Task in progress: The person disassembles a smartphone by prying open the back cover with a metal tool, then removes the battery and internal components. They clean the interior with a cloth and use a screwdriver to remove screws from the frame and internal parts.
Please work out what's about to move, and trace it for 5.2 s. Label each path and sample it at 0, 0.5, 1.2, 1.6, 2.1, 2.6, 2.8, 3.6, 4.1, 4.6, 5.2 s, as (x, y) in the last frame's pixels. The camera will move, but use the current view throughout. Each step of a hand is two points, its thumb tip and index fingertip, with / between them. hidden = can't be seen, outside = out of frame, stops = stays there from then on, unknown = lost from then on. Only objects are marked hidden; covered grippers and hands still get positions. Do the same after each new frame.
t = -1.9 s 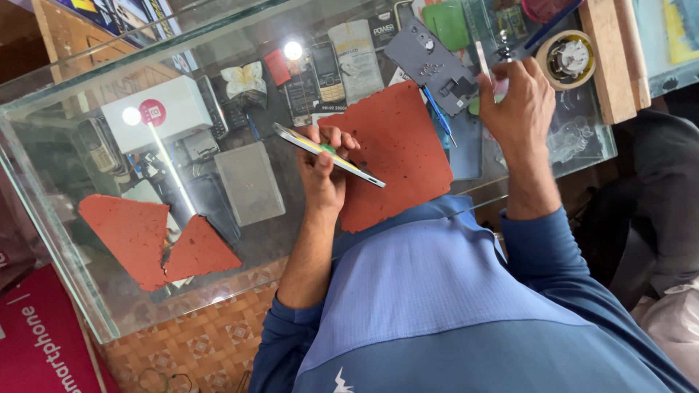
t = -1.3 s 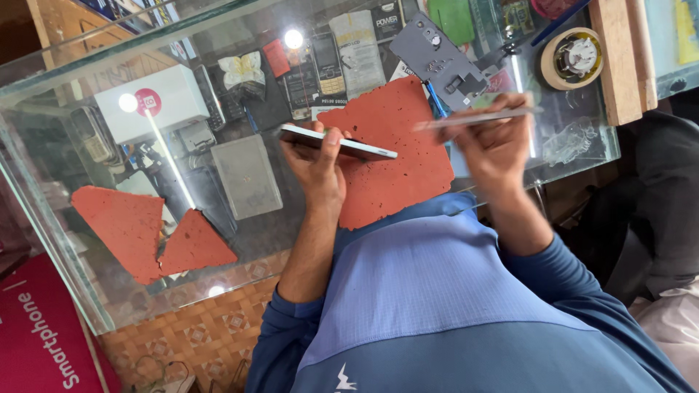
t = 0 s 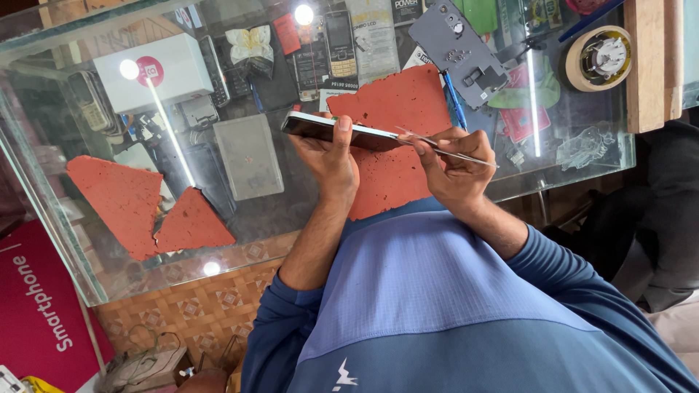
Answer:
smartphone with back removed: (341, 132) (339, 132) (351, 137) (350, 136) (349, 133) (364, 143) (364, 144) (358, 141) (364, 137) (386, 155) (391, 158)
metal tweezers: (448, 151) (417, 166) (468, 172) (447, 157) (423, 172) (457, 150) (473, 159) (450, 168) (464, 130) (510, 164) (499, 152)
left hand: (345, 122)/(306, 107) (344, 121)/(307, 110) (378, 133)/(326, 117) (388, 141)/(335, 120) (392, 138)/(339, 121) (406, 144)/(349, 130) (407, 147)/(351, 133) (406, 148)/(347, 133) (411, 148)/(355, 135) (426, 154)/(374, 146) (428, 157)/(380, 149)
right hand: (422, 146)/(447, 142) (398, 151)/(425, 165) (436, 165)/(471, 161) (419, 153)/(450, 148) (398, 153)/(420, 153) (438, 137)/(474, 133) (441, 152)/(479, 147) (426, 158)/(471, 147) (445, 128)/(477, 129) (473, 160)/(508, 152) (478, 148)/(512, 143)

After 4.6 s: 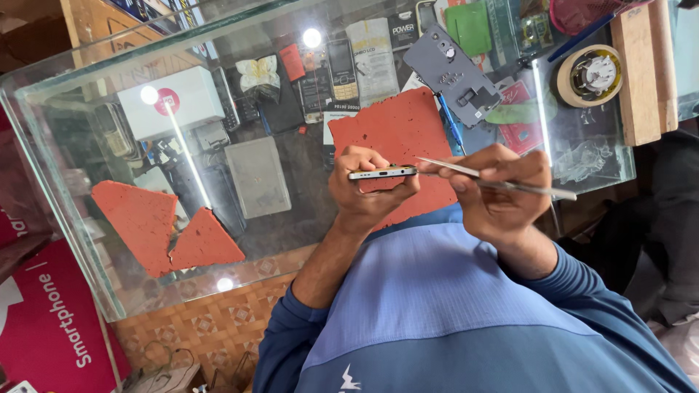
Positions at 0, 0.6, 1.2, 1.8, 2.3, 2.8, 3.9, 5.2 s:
smartphone with back removed: (382, 174) (388, 176) (399, 178) (407, 164) (361, 159) (360, 157) (360, 164) (356, 166)
metal tweezers: (496, 180) (486, 168) (501, 202) (461, 178) (459, 175) (493, 171) (482, 188) (448, 201)
left hand: (420, 171)/(371, 165) (422, 174)/(376, 168) (429, 179)/(386, 167) (360, 175)/(327, 143) (353, 151)/(339, 136) (356, 150)/(344, 143) (345, 158)/(360, 168) (368, 157)/(372, 160)
right hand: (461, 176)/(492, 169) (466, 165)/(497, 160) (462, 186)/(500, 181) (426, 171)/(431, 157) (433, 167)/(440, 157) (456, 165)/(469, 156) (449, 174)/(464, 171) (419, 182)/(438, 176)

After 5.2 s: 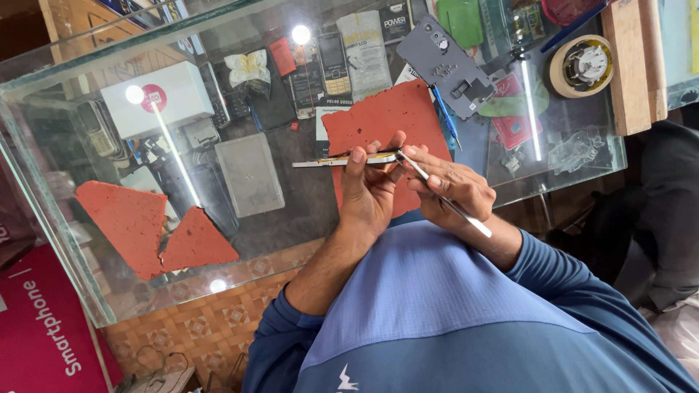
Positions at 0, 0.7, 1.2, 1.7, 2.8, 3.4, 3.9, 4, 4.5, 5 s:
smartphone with back removed: (348, 160) (344, 164) (336, 162) (337, 160) (348, 151) (356, 152) (357, 152) (358, 153) (364, 157) (371, 155)
metal tweezers: (443, 194) (470, 197) (469, 183) (426, 204) (441, 175) (444, 172) (444, 171) (445, 172) (428, 192) (424, 190)
left hand: (361, 151)/(365, 153) (368, 159)/(346, 147) (365, 155)/(339, 143) (373, 151)/(339, 144) (378, 151)/(299, 131) (382, 157)/(323, 128) (399, 162)/(340, 139) (402, 162)/(341, 140) (405, 179)/(338, 146) (398, 176)/(336, 148)
right hand: (414, 175)/(433, 169) (434, 185)/(456, 179) (430, 175)/(452, 175) (402, 179)/(413, 175) (407, 163)/(430, 165) (409, 163)/(429, 160) (406, 167)/(428, 161) (404, 166)/(428, 160) (391, 180)/(417, 177) (385, 174)/(408, 167)

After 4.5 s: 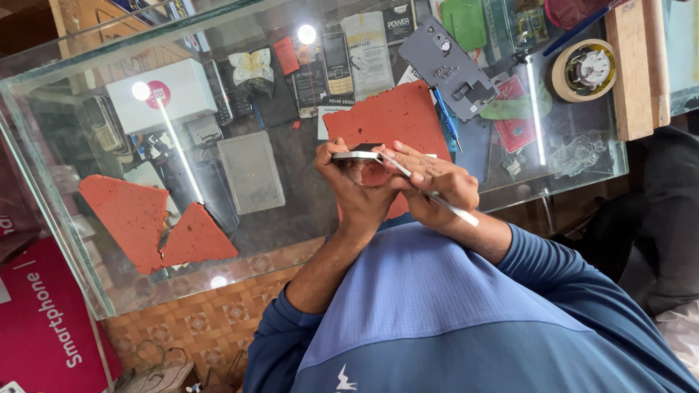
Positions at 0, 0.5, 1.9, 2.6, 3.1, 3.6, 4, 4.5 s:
smartphone with back removed: (366, 156) (373, 154) (378, 146) (361, 194) (368, 192) (382, 193) (382, 195) (376, 188)
metal tweezers: (429, 191) (425, 188) (412, 193) (509, 83) (535, 81) (527, 92) stops
left hand: (407, 178)/(340, 145) (400, 175)/(338, 147) (388, 156)/(338, 142) (332, 185)/(357, 106) (338, 179)/(375, 116) (373, 182)/(401, 123) (384, 175)/(403, 131) (373, 167)/(397, 127)
right hand: (393, 179)/(419, 176) (387, 173)/(409, 166) (380, 166)/(401, 162) (486, 102)/(493, 96) (531, 111)/(543, 103) (396, 165)/(398, 151) (404, 161)/(399, 155) (397, 159)/(400, 151)

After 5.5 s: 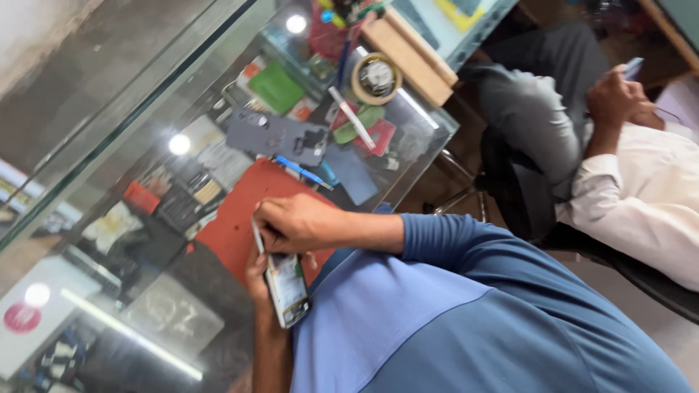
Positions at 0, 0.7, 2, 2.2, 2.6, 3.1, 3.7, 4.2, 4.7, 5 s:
smartphone with back removed: (282, 275) (292, 279) (266, 252) (276, 250) (278, 252) (279, 255) stops
blue screwdriver: (303, 172) (303, 172) (290, 186) (290, 180) (294, 192) (280, 207) (270, 217) (271, 228) (270, 218) (273, 219)
left hand: (259, 258)/(274, 223) (282, 258)/(281, 234) (297, 259)/(239, 237) (304, 261)/(247, 237) (304, 273)/(242, 251) (301, 276)/(263, 255) (299, 276)/(263, 255) (296, 274)/(259, 255) stops
right hand: (267, 232)/(262, 222) (281, 231)/(281, 220) (294, 203)/(294, 187) (296, 196)/(299, 186) (290, 203)/(286, 175) (281, 216)/(282, 197) (262, 227)/(256, 216) (269, 229)/(259, 225) (265, 228)/(256, 216) (267, 231)/(256, 219)

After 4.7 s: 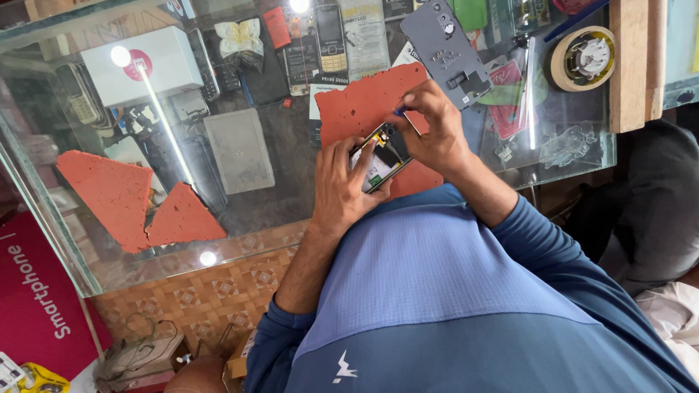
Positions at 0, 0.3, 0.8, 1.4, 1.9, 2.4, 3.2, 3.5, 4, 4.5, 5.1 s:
smartphone with back removed: (381, 157) (382, 157) (384, 156) (385, 155) (387, 152) (380, 143) (370, 151) (368, 146) (364, 145) (374, 141) (359, 151)
blue screwdriver: (399, 112) (400, 116) (395, 124) (409, 111) (487, 83) (425, 116) (400, 173) (403, 193) (404, 184) (427, 136) (500, 90)
left hand: (386, 177)/(372, 139) (386, 177)/(372, 141) (388, 178)/(373, 142) (386, 177)/(372, 141) (384, 178)/(365, 133) (393, 175)/(351, 123) (356, 146)/(338, 104) (379, 166)/(335, 95) (379, 169)/(327, 96) (398, 170)/(353, 94) (384, 172)/(322, 99)
right hand: (391, 119)/(405, 100) (390, 123)/(402, 103) (402, 129)/(406, 110) (409, 118)/(426, 92) (475, 100)/(507, 55) (410, 126)/(411, 109) (388, 215)/(382, 166) (394, 202)/(390, 182) (400, 194)/(403, 180) (423, 141)/(417, 123) (488, 94)/(502, 88)

